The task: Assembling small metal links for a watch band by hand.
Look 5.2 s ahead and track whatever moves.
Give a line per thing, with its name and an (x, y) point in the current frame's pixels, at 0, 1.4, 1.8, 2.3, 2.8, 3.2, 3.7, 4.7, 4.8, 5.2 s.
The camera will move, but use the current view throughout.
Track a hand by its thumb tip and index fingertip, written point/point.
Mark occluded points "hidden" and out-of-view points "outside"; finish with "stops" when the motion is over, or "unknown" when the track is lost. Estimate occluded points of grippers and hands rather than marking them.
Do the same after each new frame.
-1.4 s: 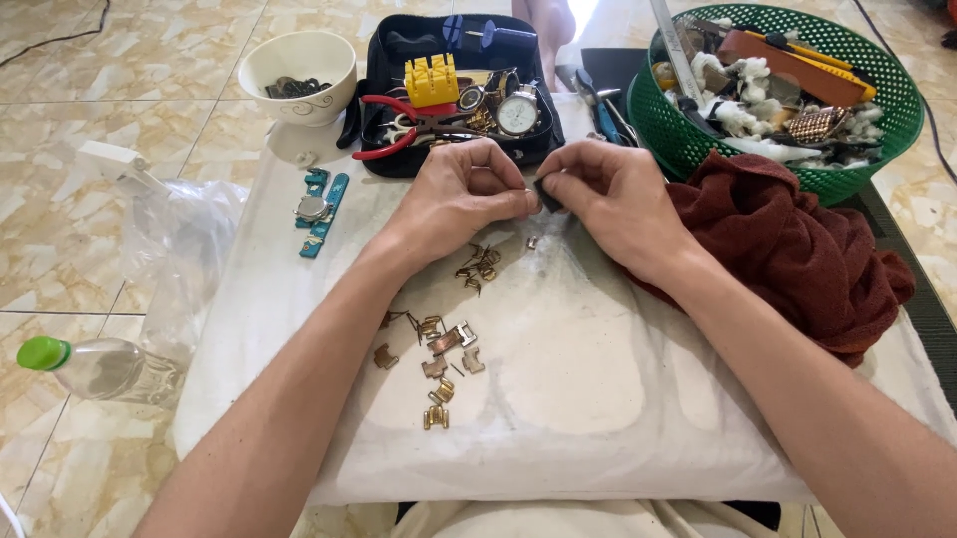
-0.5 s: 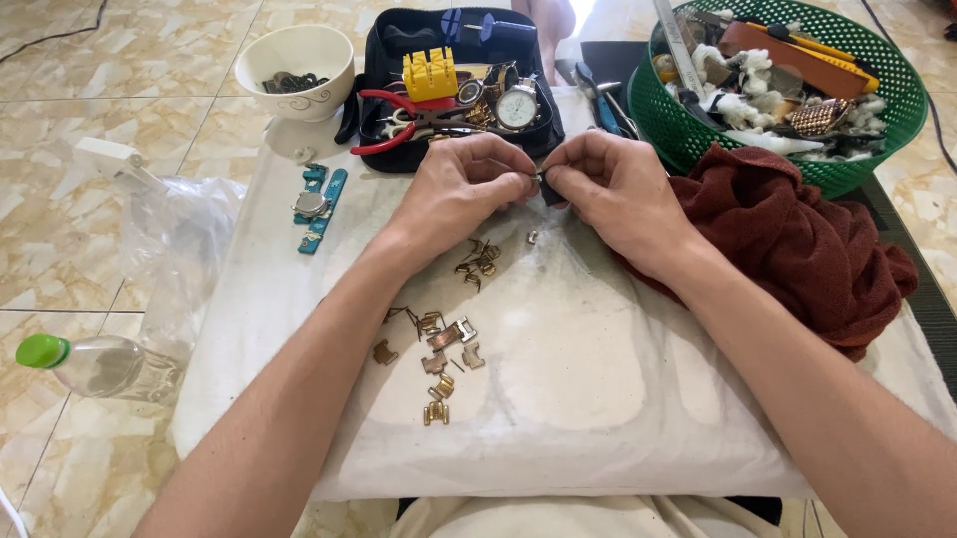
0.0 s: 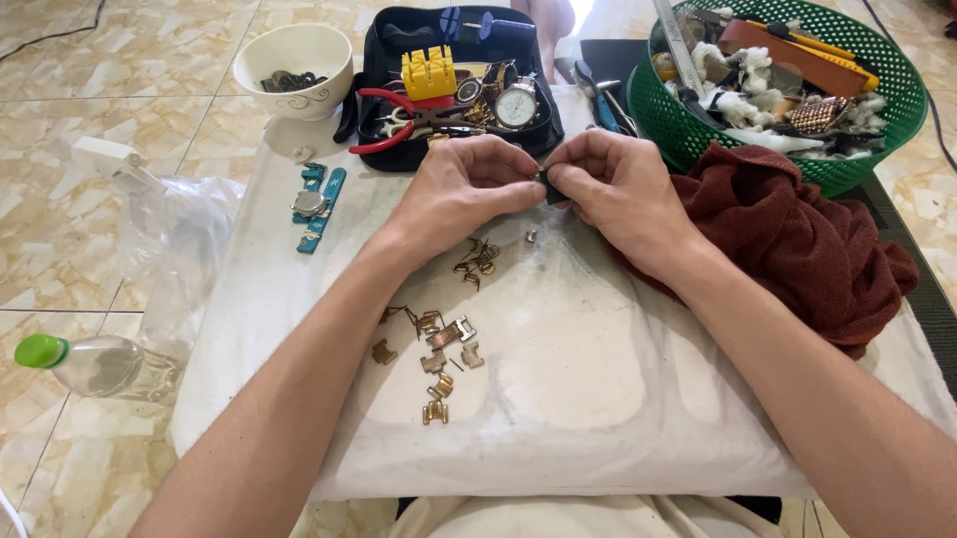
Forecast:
right hand: (559, 174)/(546, 159) (559, 177)/(550, 165) (560, 172)/(551, 161) (558, 172)/(549, 159) (555, 175)/(546, 163) (569, 158)/(562, 147) (552, 173)/(552, 160) stops

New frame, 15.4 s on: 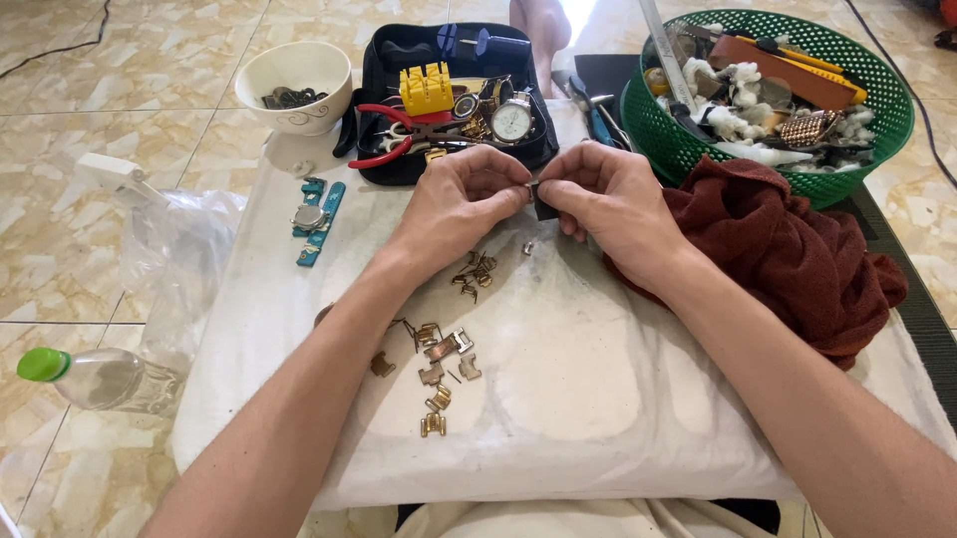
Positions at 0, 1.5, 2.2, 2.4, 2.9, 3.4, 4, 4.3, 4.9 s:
left hand: (522, 199)/(534, 176) (532, 197)/(536, 178) (529, 198)/(535, 181) (528, 196)/(534, 179) (528, 198)/(537, 180) (527, 191)/(535, 176) (527, 193)/(531, 170) (527, 192)/(520, 174) (526, 193)/(514, 179)

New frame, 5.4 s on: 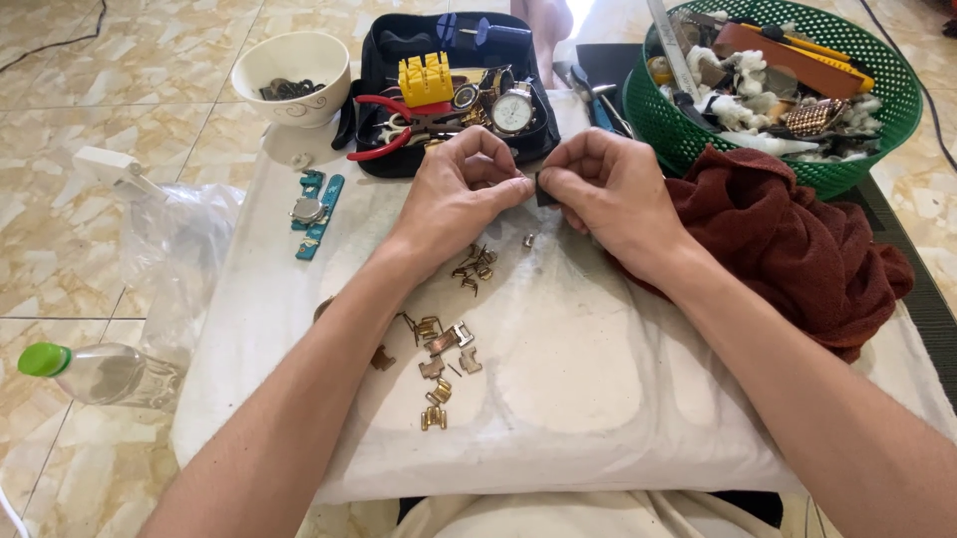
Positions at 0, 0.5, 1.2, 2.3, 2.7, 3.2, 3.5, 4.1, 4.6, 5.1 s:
left hand: (528, 191)/(518, 175) (530, 193)/(520, 176) (526, 194)/(524, 179) (528, 195)/(542, 175) stops

